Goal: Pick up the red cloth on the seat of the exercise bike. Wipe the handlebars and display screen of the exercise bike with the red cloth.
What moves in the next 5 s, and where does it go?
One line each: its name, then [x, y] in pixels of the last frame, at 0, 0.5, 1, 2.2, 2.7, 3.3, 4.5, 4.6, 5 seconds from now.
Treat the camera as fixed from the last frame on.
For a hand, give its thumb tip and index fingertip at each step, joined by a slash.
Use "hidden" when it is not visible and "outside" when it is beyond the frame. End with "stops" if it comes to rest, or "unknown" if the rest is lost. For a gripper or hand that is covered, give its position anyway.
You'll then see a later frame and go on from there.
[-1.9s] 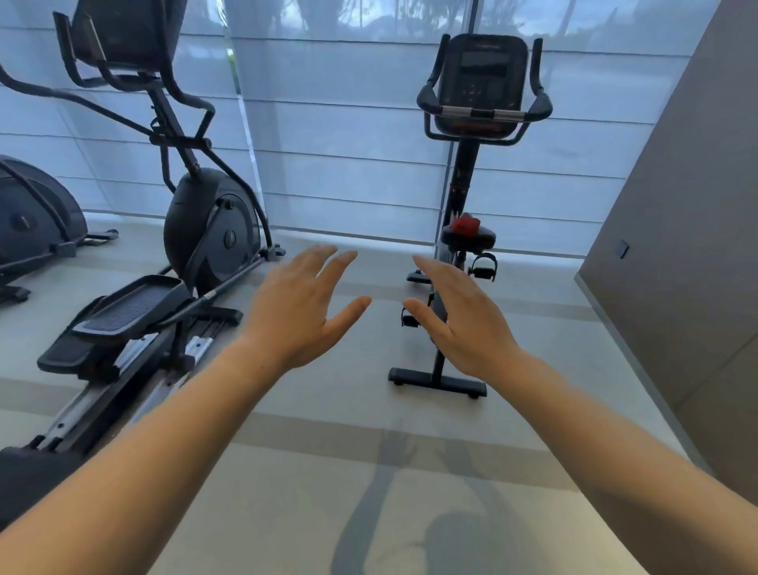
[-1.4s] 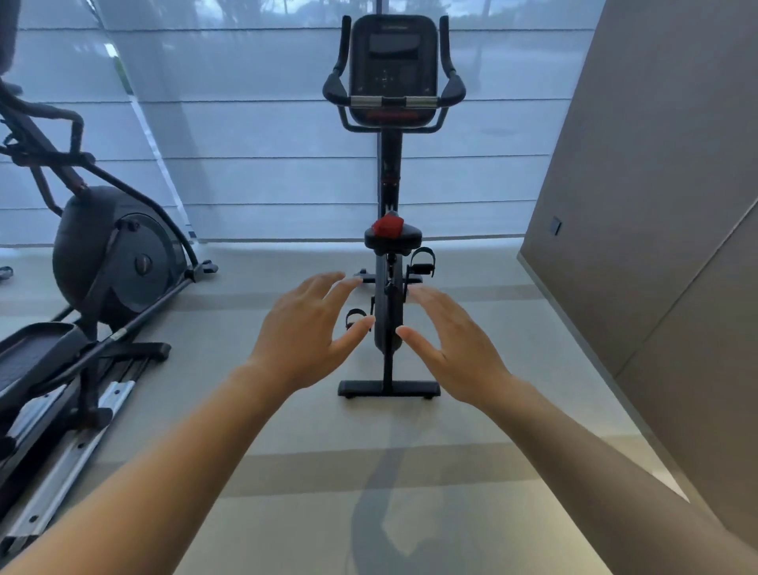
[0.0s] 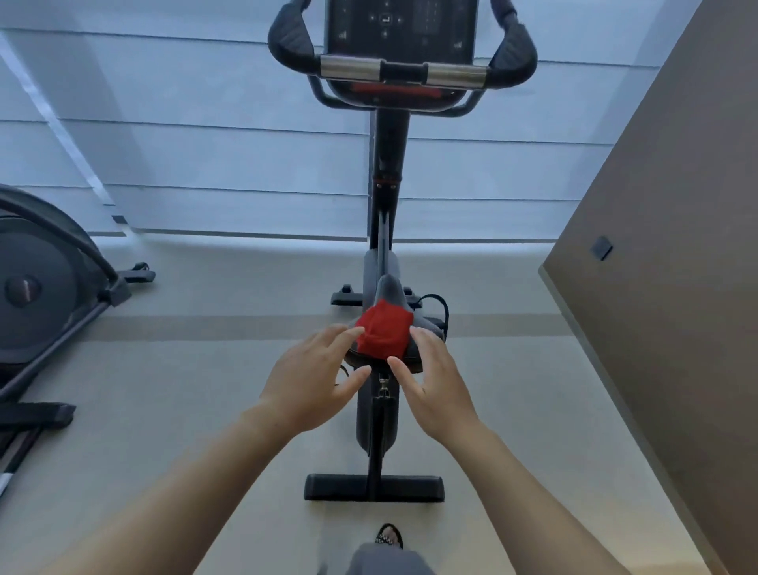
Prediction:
red cloth: [384, 330] [384, 330] [377, 322] [368, 328] [360, 326] [284, 263] [182, 141] [192, 126] [215, 81]
left hand: [370, 364]/[365, 321] [367, 301]/[364, 275] [363, 301]/[375, 280] [353, 286]/[360, 266] [337, 292]/[338, 271] [245, 237]/[247, 215] [146, 128]/[148, 108] [161, 111]/[164, 92] [179, 67]/[182, 50]
right hand: [391, 354]/[407, 323] [382, 316]/[404, 299] [365, 314]/[398, 303] [362, 320]/[387, 299] [360, 312]/[374, 294] [275, 256]/[283, 239] [178, 139]/[179, 113] [188, 123]/[191, 100] [213, 79]/[216, 58]

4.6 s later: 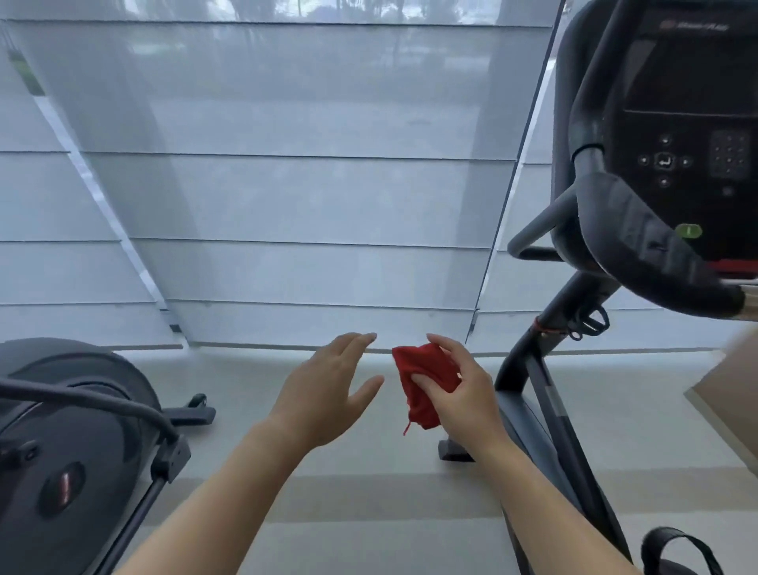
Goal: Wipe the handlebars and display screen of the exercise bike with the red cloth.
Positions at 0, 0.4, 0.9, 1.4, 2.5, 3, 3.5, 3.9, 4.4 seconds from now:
red cloth: [424, 382] [425, 271] [464, 239] [473, 210] [597, 152] [578, 143] [586, 154] stops
left hand: [382, 368]/[376, 323] [377, 258]/[375, 226] [430, 217]/[441, 192] [448, 184]/[470, 160] [557, 130]/[592, 92] [554, 141]/[589, 106] [561, 152]/[593, 124] [572, 147]/[612, 125] [575, 154]/[608, 132]
right hand: [414, 373]/[425, 337] [418, 267]/[429, 237] [458, 234]/[477, 212] [472, 202]/[497, 182] [606, 135]/[655, 97] [559, 141]/[619, 107] [576, 151]/[617, 125] [573, 140]/[629, 135] [570, 151]/[624, 138]

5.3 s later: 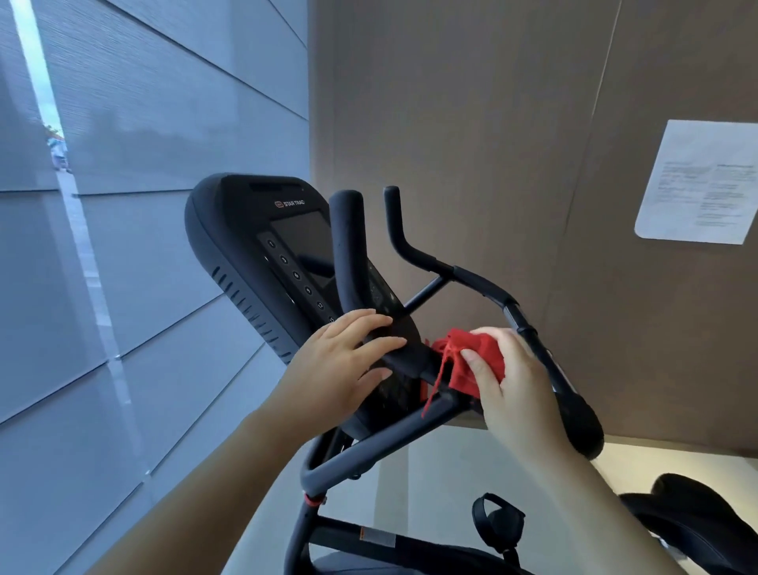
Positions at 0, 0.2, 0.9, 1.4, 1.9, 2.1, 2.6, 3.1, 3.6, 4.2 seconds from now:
red cloth: [469, 362] [435, 318] [384, 276] [353, 279] [347, 287] [349, 274] [341, 210] [337, 200] [331, 200] [339, 225]
left hand: [384, 370]/[400, 339] [350, 337]/[365, 307] [282, 283]/[300, 258] [294, 291]/[300, 295] [294, 291]/[299, 296] [294, 292]/[300, 297] [272, 254]/[280, 254] [273, 255]/[272, 261] stops
right hand: [464, 348]/[466, 336] [433, 304]/[435, 292] [374, 266]/[396, 243] [341, 273]/[379, 234] [335, 286]/[355, 249] [337, 274]/[370, 235] [331, 211]/[350, 168] [329, 210]/[339, 165] [321, 209]/[331, 167] [322, 235]/[351, 190]

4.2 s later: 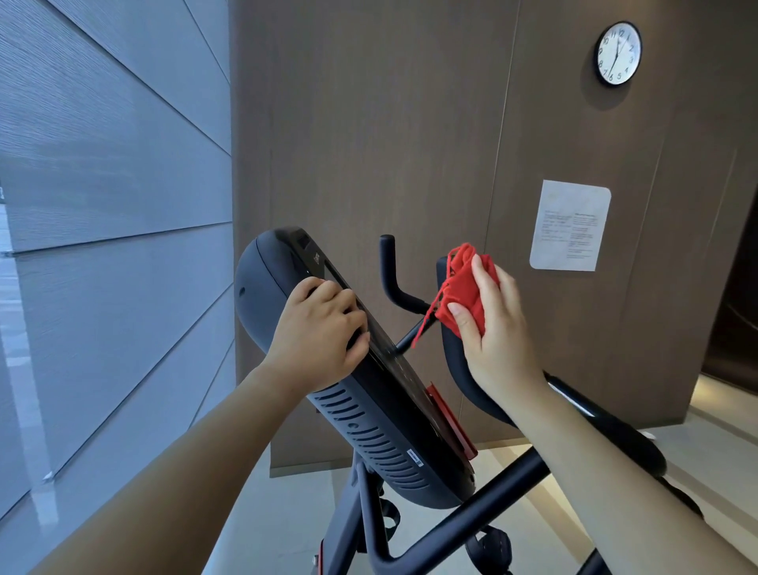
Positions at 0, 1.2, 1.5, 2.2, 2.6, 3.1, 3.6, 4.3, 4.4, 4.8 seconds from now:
red cloth: [465, 290] [469, 305] [465, 320] [475, 354] [481, 374] [495, 366] [477, 359] [524, 396] [529, 397] [544, 410]
left hand: [366, 325]/[350, 331] [366, 327]/[353, 332] [368, 326]/[354, 331] [368, 325]/[353, 329] [367, 323]/[353, 327] [367, 327]/[354, 331] [366, 328]/[354, 334] [471, 367]/[479, 350] [496, 369]/[503, 354] [566, 388]/[536, 374]
right hand: [453, 302]/[470, 256] [460, 304]/[482, 262] [450, 328]/[483, 283] [468, 360]/[483, 306] [469, 376]/[483, 329] [489, 357]/[494, 323] [475, 351]/[484, 315] [520, 419]/[512, 354] [539, 421]/[524, 352] [593, 408]/[553, 377]

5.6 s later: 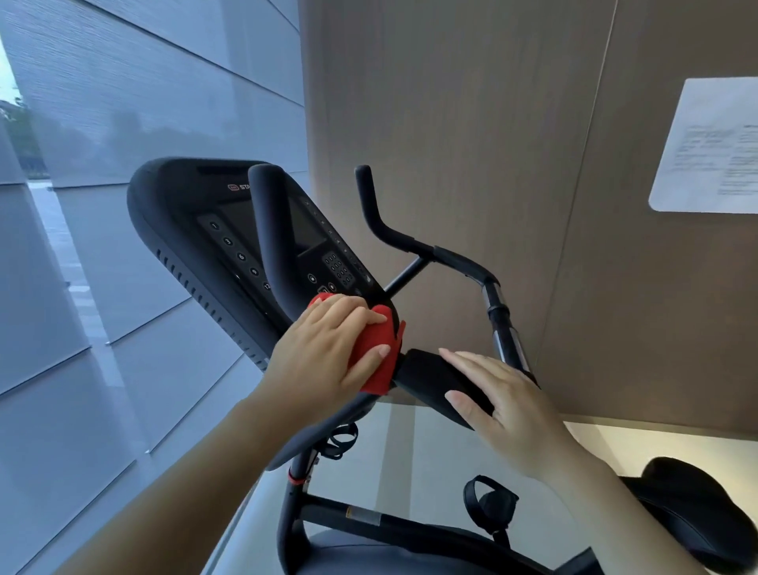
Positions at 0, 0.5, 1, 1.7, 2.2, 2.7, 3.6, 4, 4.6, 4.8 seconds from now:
red cloth: [361, 344] [369, 343] [371, 347] [376, 345] [331, 310] [333, 312] [245, 242] [264, 229] [261, 220] [263, 220]
left hand: [386, 340]/[377, 322] [405, 350]/[397, 329] [411, 365]/[400, 324] [411, 348]/[397, 323] [373, 340]/[369, 291] [395, 356]/[367, 301] [242, 192]/[233, 192] [268, 203]/[242, 190] [280, 208]/[252, 192] [273, 195]/[248, 183]
right hand: [450, 388]/[437, 346] [453, 387]/[442, 349] [456, 385]/[442, 348] [459, 368]/[444, 338] [437, 352]/[423, 323] [433, 354]/[418, 327] [381, 326]/[375, 297] [374, 330]/[372, 300] [372, 333]/[373, 304] [370, 334]/[370, 308]

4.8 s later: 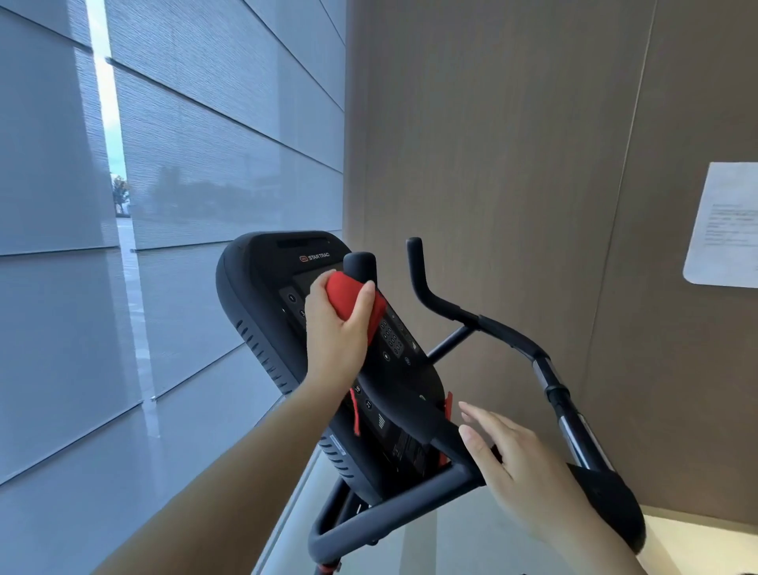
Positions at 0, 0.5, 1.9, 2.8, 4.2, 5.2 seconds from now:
red cloth: [354, 303] [359, 350] [420, 403] [454, 427] [416, 403] [411, 421]
left hand: [369, 282]/[341, 268] [374, 331]/[345, 318] [467, 424]/[459, 394] [493, 437]/[474, 411] [424, 382]/[421, 356] [416, 408]/[383, 376]
right hand: [466, 430]/[451, 394] [470, 434]/[450, 398] [546, 461]/[508, 440] [548, 460]/[511, 439] [545, 457]/[509, 441] [561, 469]/[509, 433]

